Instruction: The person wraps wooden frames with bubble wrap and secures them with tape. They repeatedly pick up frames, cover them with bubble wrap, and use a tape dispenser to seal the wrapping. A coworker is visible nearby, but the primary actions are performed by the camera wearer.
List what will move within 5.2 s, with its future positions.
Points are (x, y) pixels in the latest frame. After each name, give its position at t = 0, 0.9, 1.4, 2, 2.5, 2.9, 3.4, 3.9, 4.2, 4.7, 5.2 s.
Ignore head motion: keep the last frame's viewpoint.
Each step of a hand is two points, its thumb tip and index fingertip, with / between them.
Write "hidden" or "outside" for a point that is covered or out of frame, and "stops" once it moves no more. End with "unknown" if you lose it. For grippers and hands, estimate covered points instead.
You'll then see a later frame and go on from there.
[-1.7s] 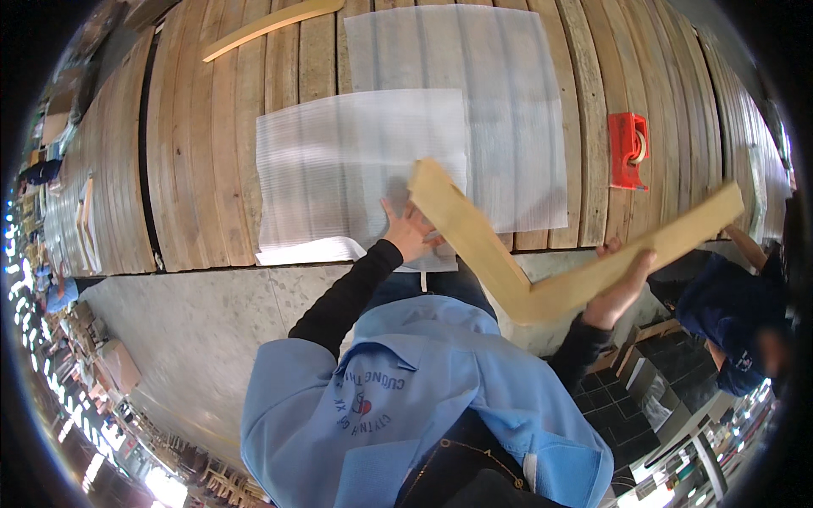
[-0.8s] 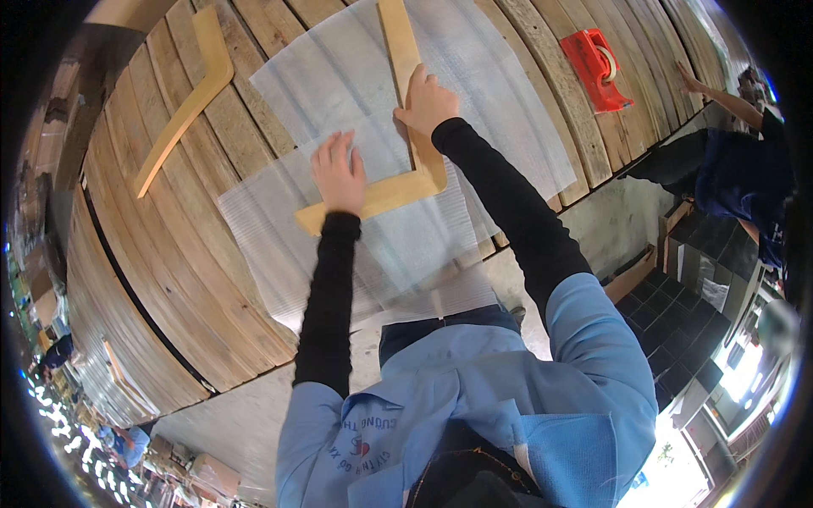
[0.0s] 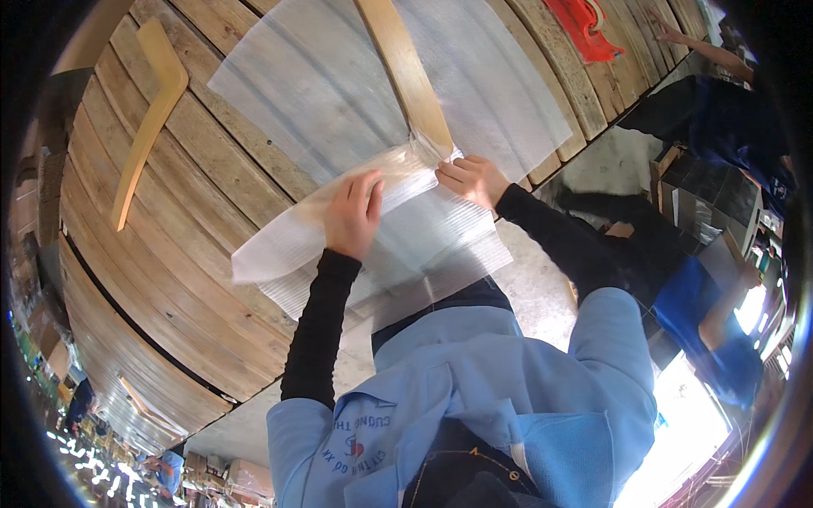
L-shaped wooden frame: (423, 112) (396, 148) (415, 220) (385, 156) (374, 119) (372, 153) (367, 149) (368, 153) (368, 144) (365, 138) (365, 138)
white translucent wrap sheet: (375, 235) (358, 271) (340, 310) (308, 257) (294, 246) (291, 246) (290, 250) (291, 256) (285, 258) (291, 248) (291, 248)
white translucent wrap sheet: (387, 83) (407, 96) (428, 123) (415, 93) (415, 93) (430, 81) (435, 98) (435, 95) (429, 87) (426, 94) (439, 105)
left hand: (387, 200)/(380, 179) (374, 233)/(367, 197) (394, 318)/(390, 279) (343, 221)/(343, 188) (336, 208)/(334, 174) (334, 207)/(323, 176) (348, 210)/(358, 174) (367, 226)/(370, 217) (373, 242)/(373, 215) (402, 245)/(385, 215) (406, 245)/(388, 220)
right hand: (452, 185)/(440, 175) (418, 136)/(421, 104) (411, 178)/(408, 149) (406, 199)/(402, 170) (355, 178)/(343, 156) (338, 132)/(325, 127) (415, 204)/(383, 188) (406, 197)/(385, 171) (401, 88)/(410, 85) (405, 22)/outside outside

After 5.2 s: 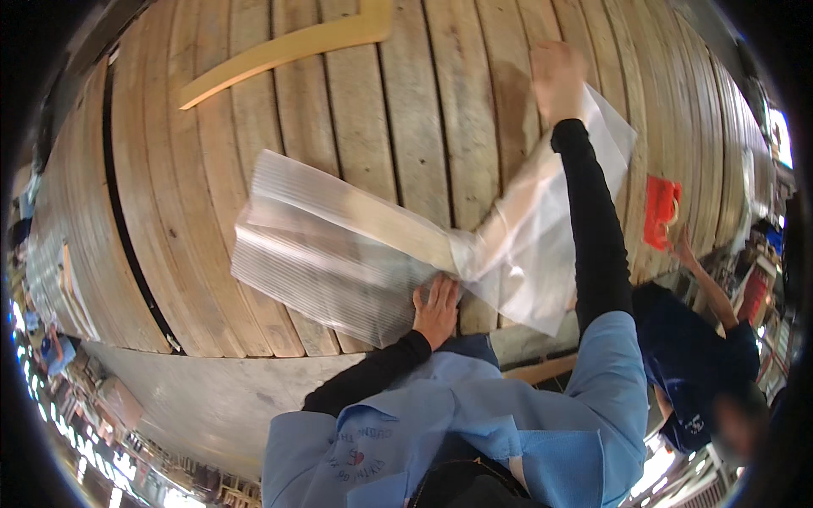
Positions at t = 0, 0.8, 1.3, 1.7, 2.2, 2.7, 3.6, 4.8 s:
L-shaped wooden frame: (502, 222) (502, 222) hidden hidden hidden hidden (532, 216) (528, 223)
L-shaped wooden frame with metal bracket: (311, 39) (168, 64) (523, 212) (510, 208) (512, 211) (525, 195) (525, 210) (519, 211)
white translucent wrap sheet: (340, 248) (340, 248) (340, 248) (340, 248) (348, 250) (425, 188) (343, 196) (434, 357)
white translucent wrap sheet: (540, 216) (540, 216) (540, 216) (540, 216) (540, 216) (540, 216) (574, 212) (575, 214)
left hand: (454, 308)/(454, 281) (455, 295)/(471, 267) (452, 296)/(464, 267) (440, 324)/(450, 293) (361, 332)/(370, 323) (493, 162)/(499, 148) (160, 232)/(155, 211) (434, 308)/(433, 280)
right hand: (526, 62)/(531, 50) (347, 17)/outside (531, 194)/(515, 192) (506, 205)/(508, 219) (419, 341)/(410, 321) (457, 284)/(490, 263) (444, 273)/(467, 242) (495, 304)/(480, 265)

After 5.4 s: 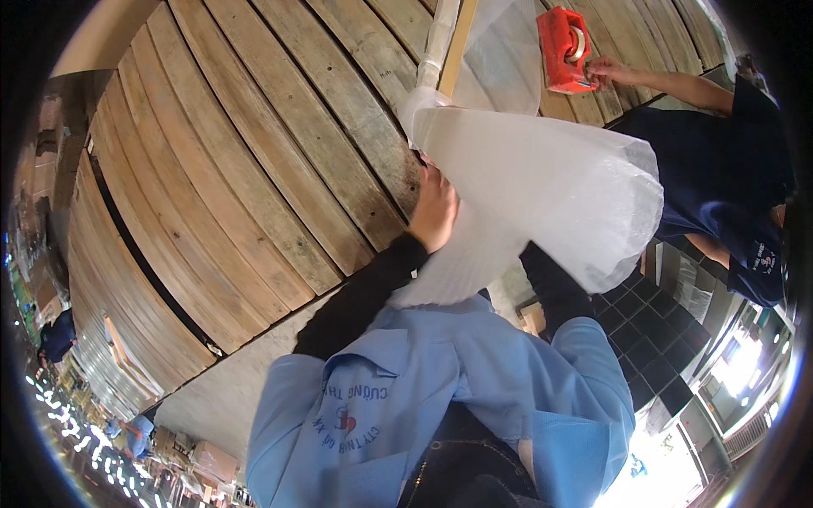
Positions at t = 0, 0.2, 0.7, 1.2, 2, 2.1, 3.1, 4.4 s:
L-shaped wooden frame: (429, 71) (439, 76) (321, 114) (319, 109) (297, 103) (291, 105) (251, 135) (236, 261)
L-shaped wooden frame with metal bracket: (450, 71) (458, 75) (331, 103) (333, 102) (317, 96) (312, 96) (284, 118) (247, 248)
white translucent wrap sheet: (527, 190) (493, 178) (303, 242) (263, 276) (156, 136) (153, 128) (115, 129) (223, 267)
white translucent wrap sheet: (489, 57) (501, 49) (372, 59) (376, 55) (372, 92) (367, 92) (328, 94) (271, 166)
red tape dispenser: (565, 51) (565, 51) (565, 51) (566, 55) (518, 103) stops
left hand: (455, 195)/(465, 164) (403, 178)/(385, 139) (348, 157)/(346, 127) (321, 172)/(313, 148) (284, 158)/(264, 126) (284, 154)/(258, 120) (216, 184)/(183, 142) (231, 284)/(248, 289)
right hand: (433, 136)/(451, 102) (430, 166)/(442, 118) (377, 186)/(345, 128) (542, 81)/(571, 88) (479, 153)/(475, 151) (470, 152)/(467, 148) (260, 203)/(239, 115) (218, 221)/(219, 186)

